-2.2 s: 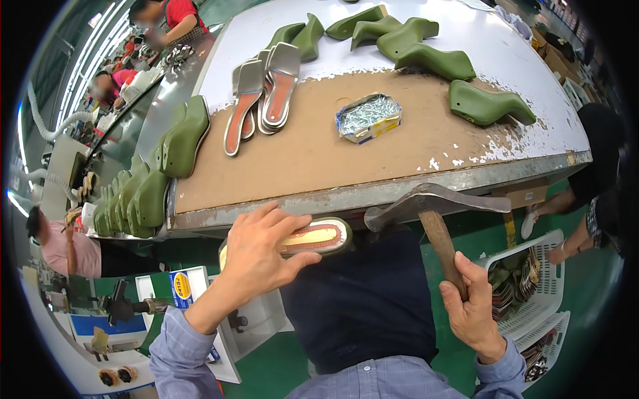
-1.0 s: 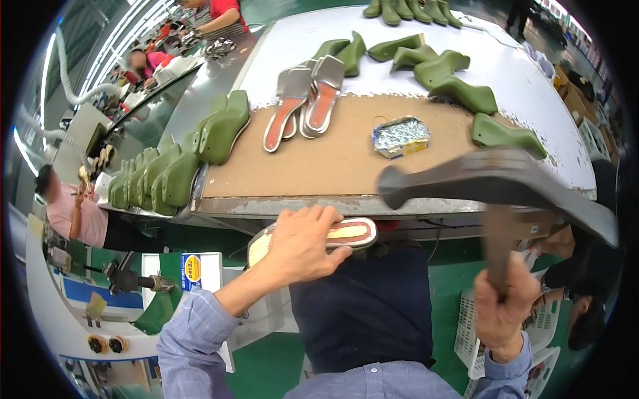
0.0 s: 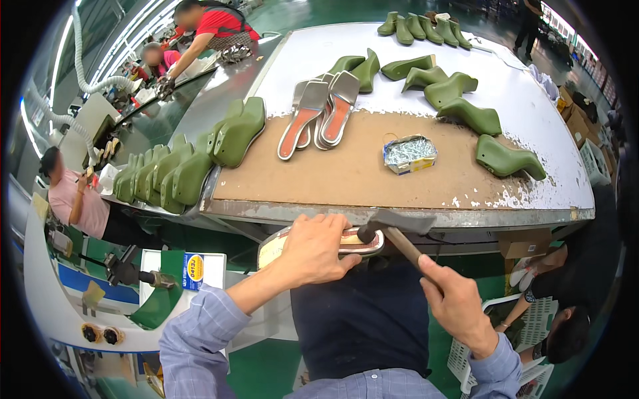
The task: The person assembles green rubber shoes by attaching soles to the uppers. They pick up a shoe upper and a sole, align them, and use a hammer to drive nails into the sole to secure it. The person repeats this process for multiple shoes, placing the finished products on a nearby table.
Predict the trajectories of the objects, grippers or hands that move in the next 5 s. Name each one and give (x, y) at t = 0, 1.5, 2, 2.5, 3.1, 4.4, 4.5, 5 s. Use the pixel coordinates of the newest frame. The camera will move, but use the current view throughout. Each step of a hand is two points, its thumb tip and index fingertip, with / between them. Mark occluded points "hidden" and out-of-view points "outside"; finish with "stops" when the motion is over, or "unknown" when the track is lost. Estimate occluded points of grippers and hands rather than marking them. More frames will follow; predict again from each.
wooden-handled hammer: (404, 244) (470, 204) stops
green shoe last: (321, 249) (244, 163) stops
green shoe last: (508, 160) (508, 160) (508, 160) (505, 155) (437, 180) (339, 245) (336, 243) (329, 243)
yellow and red insole: (338, 108) (371, 101) (338, 82) (528, 274) (464, 146) (334, 247) (332, 247) (324, 248)
yellow and red insole: (302, 118) (302, 118) (288, 132) (276, 126) stops
left hand: (355, 262)/(344, 229) (333, 128)/(335, 117) (323, 130)/(320, 120) (502, 174)/(508, 144) (430, 175)/(436, 167) (384, 161)/(382, 157) (386, 163)/(384, 160) (393, 152)/(386, 154)
right hand: (424, 285)/(423, 259) (346, 121)/(348, 136) (348, 122)/(360, 102) (506, 313)/(511, 289) (435, 235)/(446, 186) (356, 259)/(326, 235) stops

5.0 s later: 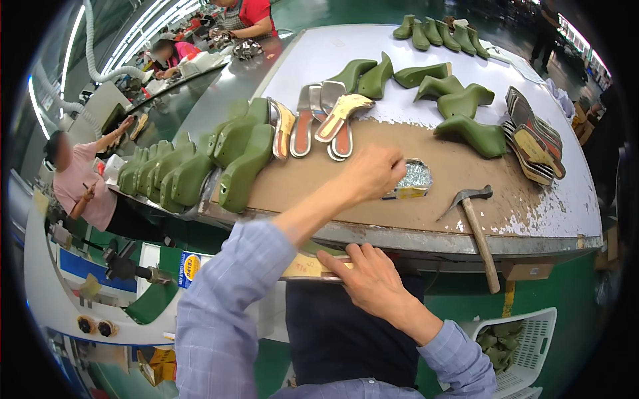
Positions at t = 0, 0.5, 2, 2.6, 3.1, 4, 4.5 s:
wooden-handled hammer: (475, 227) (475, 227) (481, 236) stops
left hand: (401, 169)/(394, 169) (333, 252)/(331, 249) (344, 256)/(343, 252) (348, 261)/(351, 256) (348, 262)/(350, 256) (348, 264)/(352, 259) (352, 266)/(356, 261)
right hand: (354, 277)/(323, 252) (359, 287)/(351, 256) (484, 269)/(489, 244) stops

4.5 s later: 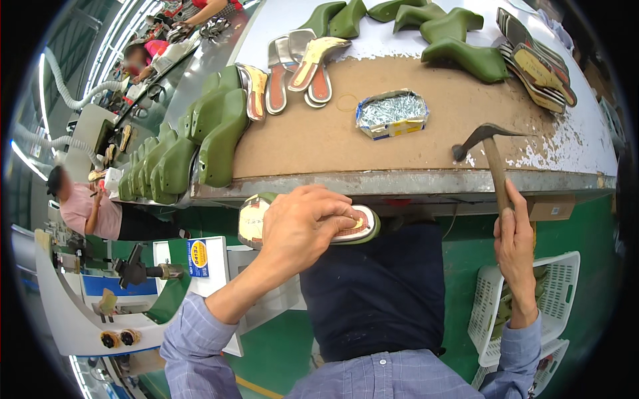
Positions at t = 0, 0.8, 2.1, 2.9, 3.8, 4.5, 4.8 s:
wooden-handled hammer: (496, 170) (488, 199) (432, 225) (400, 254) (501, 147) (502, 141) (501, 136)
green shoe last: (312, 225) (311, 227) (308, 223) (311, 223) (234, 168) (250, 142) (250, 142)
yellow and red insole: (255, 92) (255, 92) (255, 92) (255, 92) (255, 92) (255, 92) (261, 69)
left hand: (348, 223)/(352, 216) (332, 243)/(337, 201) (337, 245)/(334, 207) (339, 244)/(332, 204) (230, 195)/(209, 194) (257, 84)/(248, 82) (276, 82)/(260, 78)
right hand: (507, 214)/(506, 184) (490, 268)/(500, 222) (447, 274)/(459, 239) (412, 289)/(423, 262) (509, 185)/(511, 162) (508, 182)/(511, 161) (505, 178)/(513, 152)

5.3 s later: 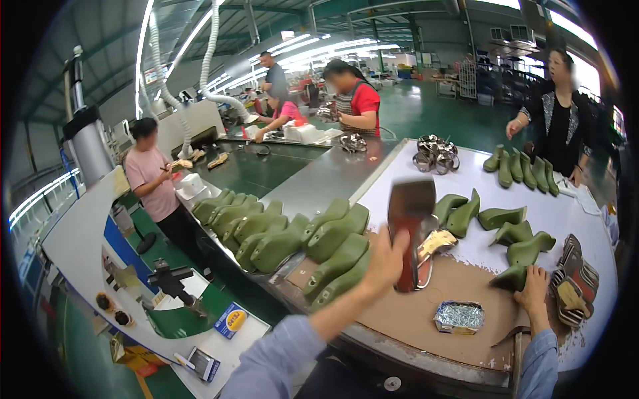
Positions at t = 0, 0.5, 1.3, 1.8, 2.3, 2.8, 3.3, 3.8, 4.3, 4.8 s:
wooden-handled hammer: (517, 354) (517, 354) (517, 354) (517, 354) (517, 354) (517, 354) (517, 354) (517, 354) (509, 367) (480, 389)
green shoe last: (513, 278) (425, 312) (370, 371) (359, 371) (376, 367) (373, 372) (373, 369) stops
yellow and red insole: (409, 234) (393, 319) (374, 368) (380, 373) (373, 358) (370, 364) (371, 361) (381, 371) stops
left hand: (405, 230)/(406, 227) (414, 315)/(420, 307) (335, 340)/(338, 319) (313, 340)/(320, 323) (442, 323)/(458, 312) (443, 309)/(443, 305) (460, 319)/(463, 311) (405, 373)/(405, 371) stops
right hand: (519, 295)/(529, 270) (430, 311)/(434, 310) (397, 393)/(421, 368) (388, 391)/(405, 365) (395, 388)/(412, 364) (388, 389)/(406, 363) (391, 388)/(406, 363) (489, 376)/(514, 355) (498, 398)/(511, 378) outside

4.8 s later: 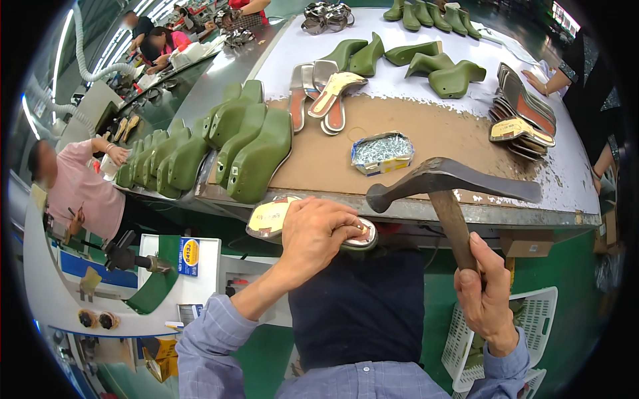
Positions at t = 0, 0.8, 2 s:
wooden-handled hammer: (451, 219) (463, 229) (461, 216)
left hand: (357, 229)/(355, 226) (342, 249)/(343, 216) (346, 254)/(340, 216)
right hand: (459, 276)/(465, 239) (462, 283)/(470, 248) (465, 285)/(475, 248)

